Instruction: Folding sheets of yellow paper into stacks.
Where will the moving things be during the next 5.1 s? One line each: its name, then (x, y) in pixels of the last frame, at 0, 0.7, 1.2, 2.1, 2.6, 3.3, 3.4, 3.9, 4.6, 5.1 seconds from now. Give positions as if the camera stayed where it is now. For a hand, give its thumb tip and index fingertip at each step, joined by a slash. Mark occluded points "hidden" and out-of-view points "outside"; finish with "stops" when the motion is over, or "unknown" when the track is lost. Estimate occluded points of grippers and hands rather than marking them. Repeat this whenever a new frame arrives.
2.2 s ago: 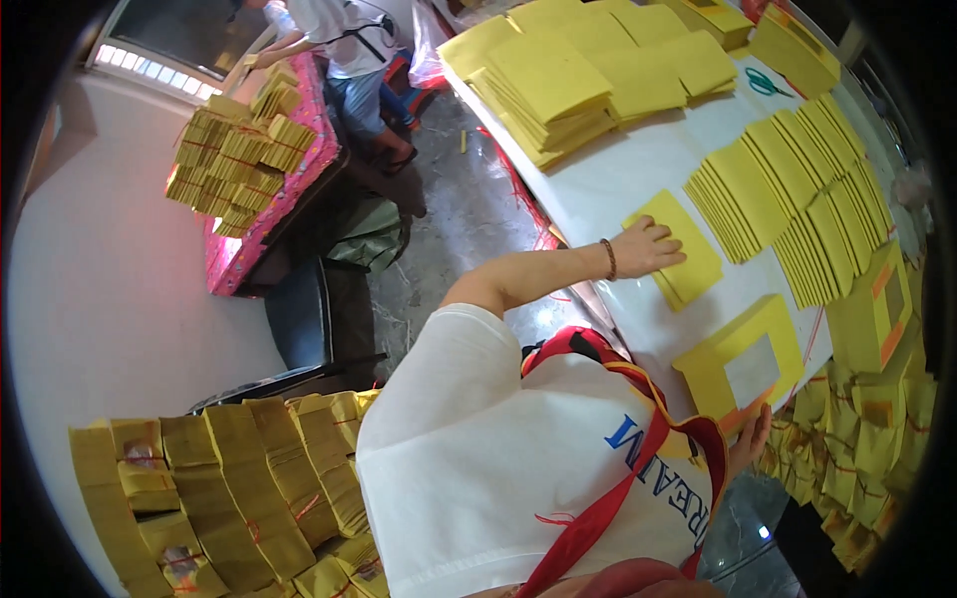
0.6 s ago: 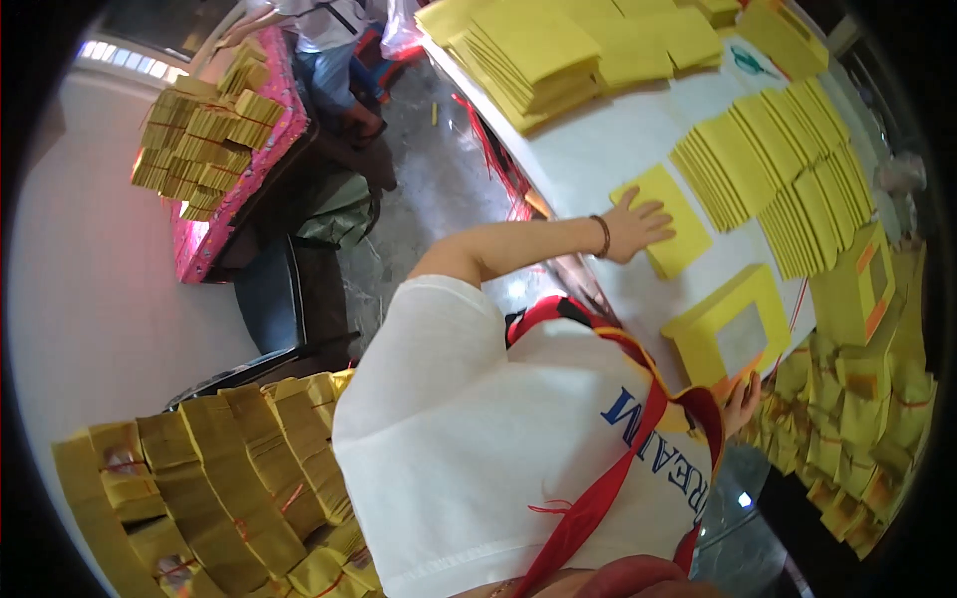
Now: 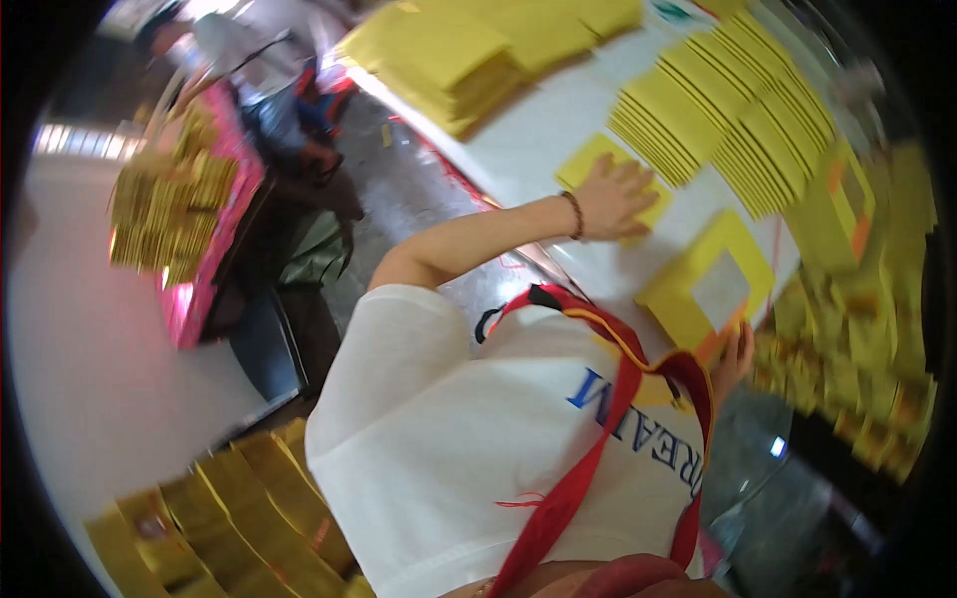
left hand: (638, 231)/(657, 195) (666, 328)/(682, 318) (682, 306)/(676, 302) (680, 304)/(673, 303) (675, 287)/(703, 280) (671, 279)/(665, 274) (675, 273)/(666, 267) (679, 281)/(684, 243) (684, 317)/(714, 293) (690, 318)/(720, 307)
right hand: (735, 336)/(743, 323) (732, 335)/(733, 322) (736, 335)/(731, 319) (736, 336)/(727, 321) (708, 341)/(720, 329) (714, 340)/(721, 331) (721, 338)/(730, 328) (712, 340)/(724, 327) (684, 320)/(711, 304) (716, 338)/(729, 320)

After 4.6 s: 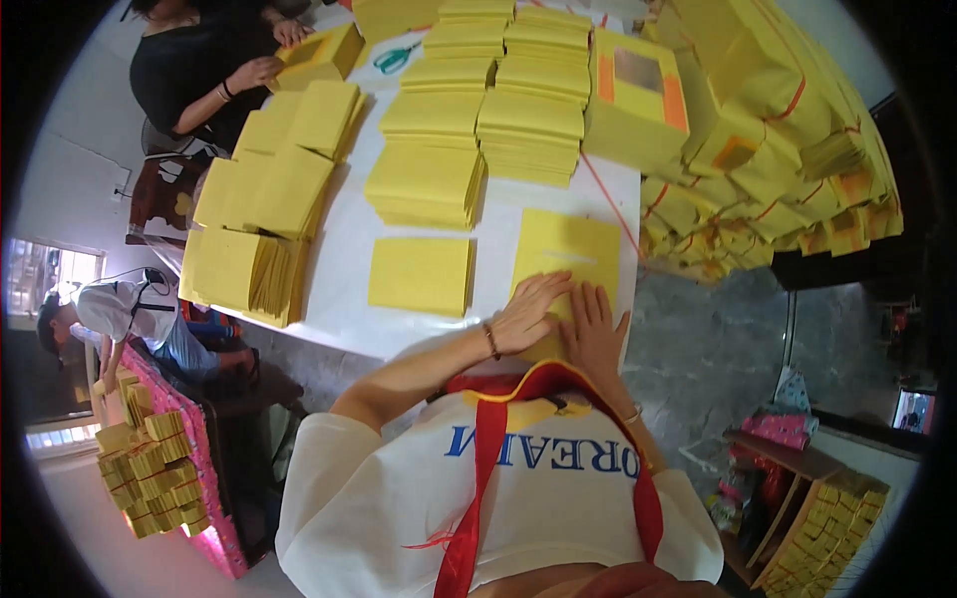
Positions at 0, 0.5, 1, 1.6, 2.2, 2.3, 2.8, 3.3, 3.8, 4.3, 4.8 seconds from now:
yellow paper sheet with silver and orange patch: (565, 290) (562, 289) (429, 266) (425, 267) (415, 266) stops
left hand: (558, 325)/(569, 283) (568, 316)/(586, 287) (424, 286)/(433, 259) (417, 309)/(440, 272) (541, 355)/(557, 340) (545, 351)/(554, 339) (549, 338)/(548, 335) (551, 328)/(546, 329) (521, 320)/(544, 299) (518, 305)/(510, 305) (525, 283)/(521, 274)
right hand: (564, 323)/(579, 290) (603, 314)/(606, 288) (622, 309)/(621, 294) (611, 309)/(616, 293) (599, 315)/(599, 304) (600, 314)/(599, 304) (605, 310)/(601, 302) (605, 314)/(602, 302) (599, 326)/(598, 315) (601, 324)/(602, 311) (596, 297)/(608, 278)

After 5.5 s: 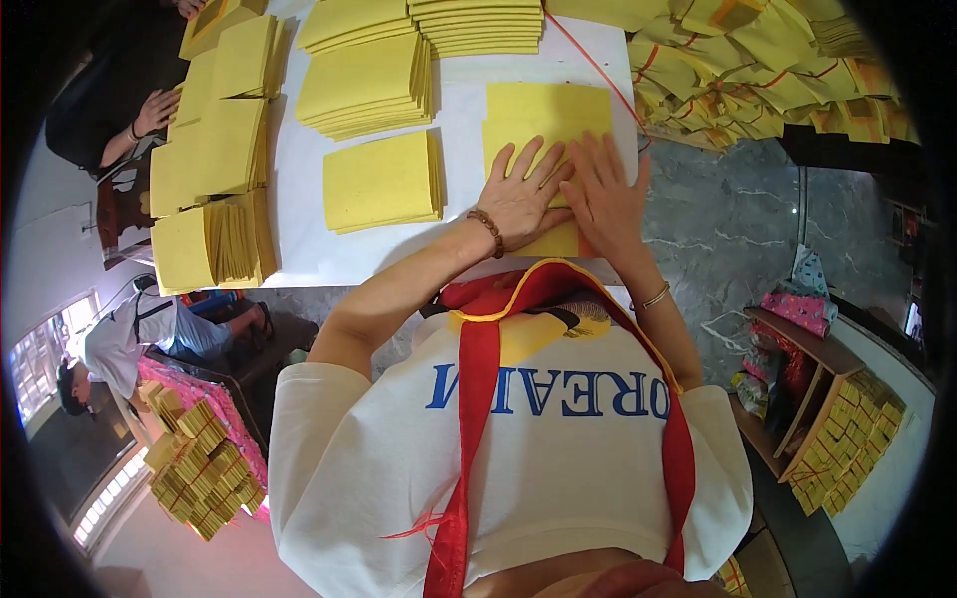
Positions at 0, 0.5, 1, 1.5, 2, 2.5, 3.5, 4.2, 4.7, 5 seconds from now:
yellow paper sheet with silver and orange patch: (547, 158) (550, 156) (503, 150) (394, 180) (370, 172) stops
left hand: (566, 213)/(567, 162) (559, 211)/(571, 180) (481, 178)/(494, 147) (397, 222)/(401, 182) (420, 214)/(416, 167) (552, 248)/(552, 233) (547, 224)/(544, 223) (486, 207)/(516, 185) (500, 194)/(498, 165) (499, 180)/(474, 131)
right hand: (568, 184)/(580, 146) (576, 195)/(578, 151) (643, 178)/(640, 154) (632, 190)/(631, 173) (591, 199)/(594, 180) (600, 194)/(593, 188) (608, 190)/(595, 187) (606, 215)/(605, 203) (596, 192)/(598, 180) (592, 184)/(603, 162)

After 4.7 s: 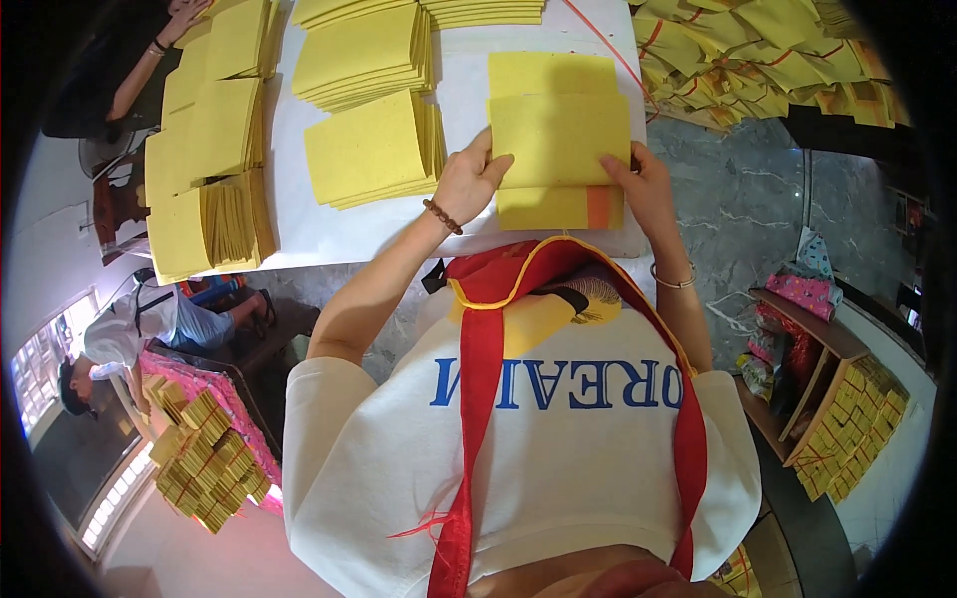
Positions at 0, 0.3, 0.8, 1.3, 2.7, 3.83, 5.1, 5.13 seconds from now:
yellow paper sheet with silver and orange patch: (559, 141) (555, 140) (556, 138) (557, 136) (374, 150) (358, 142) stops
left hand: (505, 162)/(502, 133) (504, 148)/(477, 99) (560, 180)/(576, 145) (559, 185)/(566, 142) (378, 200)/(376, 151) (556, 204)/(559, 195) (520, 218)/(539, 169) (513, 209)/(531, 165)
right hand: (605, 160)/(606, 148) (600, 152)/(610, 130) (597, 154)/(610, 131) (568, 187)/(579, 144) (627, 159)/(624, 143) (628, 163)/(601, 160) (604, 195)/(602, 158) (603, 194)/(602, 156)

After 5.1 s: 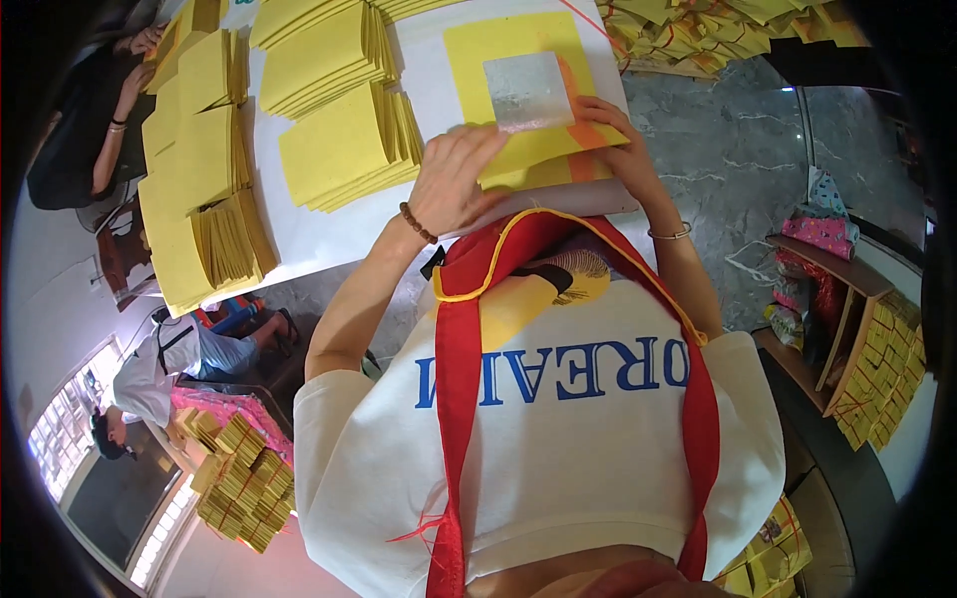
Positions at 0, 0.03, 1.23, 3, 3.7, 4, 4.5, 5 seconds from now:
yellow paper sheet with silver and orange patch: (526, 96) (526, 94) (540, 108) (530, 107) (347, 93) (352, 152) (354, 146) (348, 154)
left hand: (505, 188)/(513, 134) (497, 180)/(504, 131) (490, 116)/(486, 113) (545, 155)/(547, 110) (341, 131)/(340, 81) (355, 182)/(352, 139) (379, 181)/(360, 148) (355, 153)/(350, 156)
right hand: (590, 151)/(580, 113) (590, 151)/(580, 112) (585, 128)/(594, 90) (553, 137)/(551, 96) unknown

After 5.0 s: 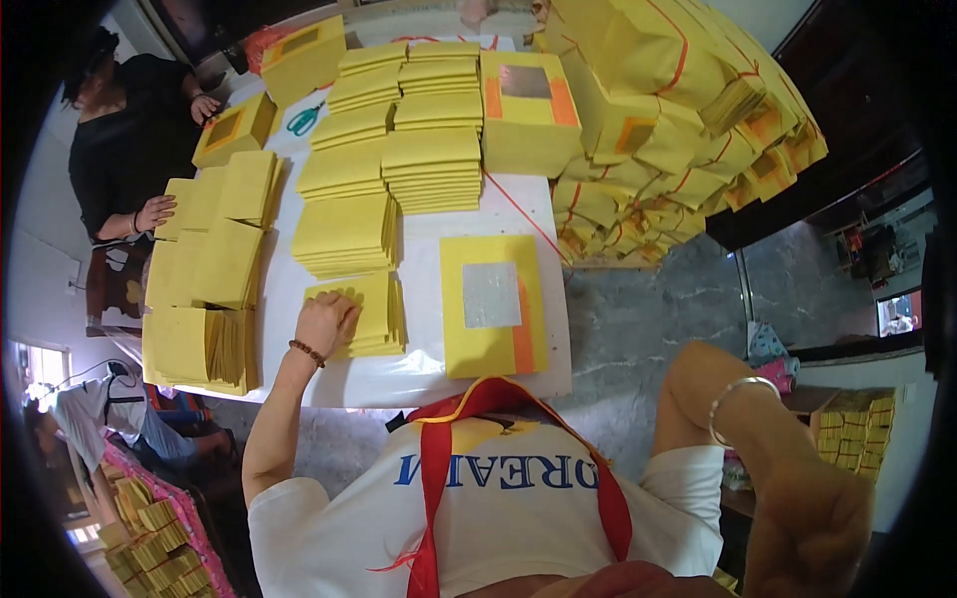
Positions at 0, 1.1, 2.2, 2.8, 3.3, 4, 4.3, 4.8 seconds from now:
left hand: (355, 313)/(350, 313) (486, 347)/(483, 342) (473, 339)/(477, 312) (459, 341)/(461, 336) (455, 299)/(445, 311) (483, 312)/(478, 281) (514, 325)/(513, 287) (505, 334)/(511, 299)
right hand: outside (551, 296)/(521, 312) (529, 315)/(522, 304) (537, 351)/(530, 335) (526, 309)/(535, 284) (526, 302)/(535, 283) (523, 304)/(532, 283) (511, 334)/(516, 299)

